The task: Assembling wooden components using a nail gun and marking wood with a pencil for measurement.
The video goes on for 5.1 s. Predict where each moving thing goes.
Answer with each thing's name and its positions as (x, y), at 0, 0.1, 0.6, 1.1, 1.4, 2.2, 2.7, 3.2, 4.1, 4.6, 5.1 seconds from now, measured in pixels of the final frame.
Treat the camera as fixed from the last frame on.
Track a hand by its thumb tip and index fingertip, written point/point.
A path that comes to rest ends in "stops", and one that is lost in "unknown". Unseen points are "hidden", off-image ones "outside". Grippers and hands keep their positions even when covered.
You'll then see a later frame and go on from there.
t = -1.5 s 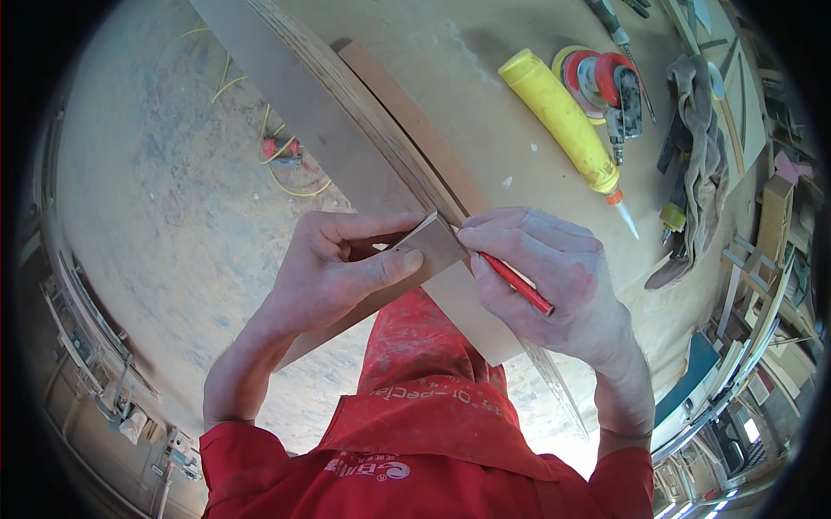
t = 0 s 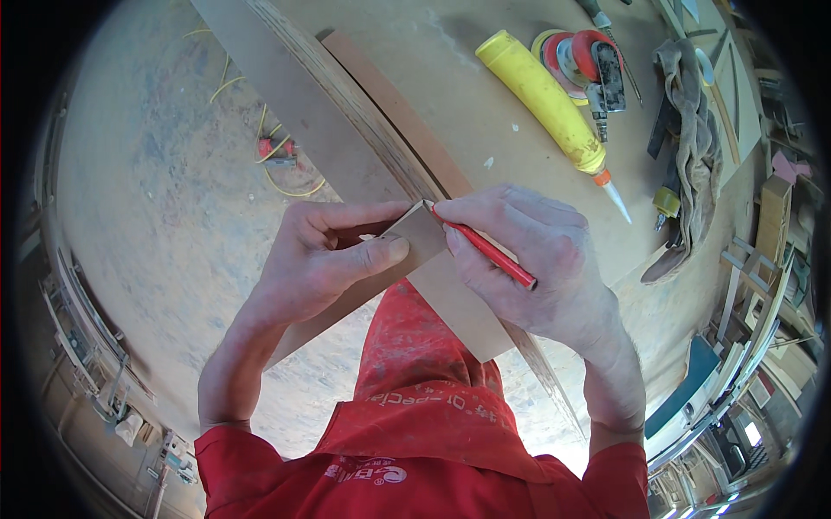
red pencil: (486, 248) (486, 254) (513, 297) (547, 359) (562, 384) (561, 390) (576, 415) (591, 419) (572, 397) (570, 394) (563, 384)
short flat brown wood strip: (358, 285) (359, 286) (384, 316) (435, 369) (462, 392) (470, 398) (502, 425) (509, 434) (488, 414) (474, 400) (473, 401)
left hand: (397, 245)/(409, 209) (398, 243)/(409, 209) (426, 278)/(432, 240) (476, 340)/(478, 305) (499, 369)/(503, 336) (504, 377)/(508, 345) (531, 407)/(534, 383) (536, 412)/(537, 387) (521, 391)/(519, 359) (508, 376)/(502, 341) (505, 375)/(504, 342)
right hand: (459, 239)/(446, 212) (460, 242)/(450, 216) (491, 285)/(482, 267) (529, 346)/(527, 335) (545, 371)/(546, 364) (545, 383)/(549, 372) (565, 408)/(566, 405) (578, 416)/(579, 410) (559, 392)/(560, 386) (558, 387)/(561, 381) (550, 379)/(551, 374)

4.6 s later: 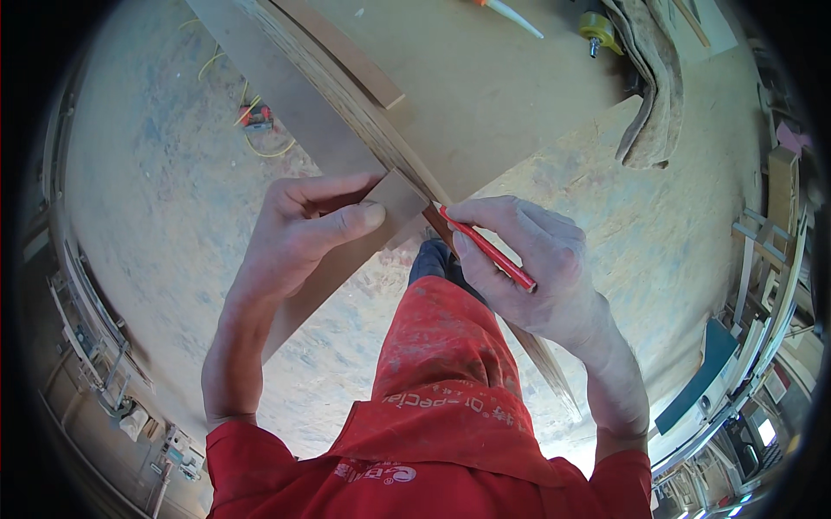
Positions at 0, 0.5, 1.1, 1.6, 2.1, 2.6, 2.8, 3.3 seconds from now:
red pencil: (490, 250) (459, 214) (506, 289) (547, 355) (564, 386) (566, 386) (570, 395) (582, 416)
short flat brown wood strip: (338, 262) (335, 263) (385, 314) (444, 369) (473, 393) (476, 394) (487, 402) (507, 421)
left hand: (378, 216)/(383, 184) (372, 213)/(384, 184) (427, 273)/(432, 238) (482, 338)/(483, 304) (506, 370)/(510, 337) (509, 370)/(513, 340) (517, 380)/(520, 350) (533, 401)/(535, 377)
right hand: (467, 240)/(457, 212) (437, 209)/(423, 182) (487, 278)/(478, 257) (533, 345)/(530, 334) (552, 376)/(553, 368) (552, 377)/(555, 369) (558, 385)/(560, 380) (568, 407)/(572, 401)

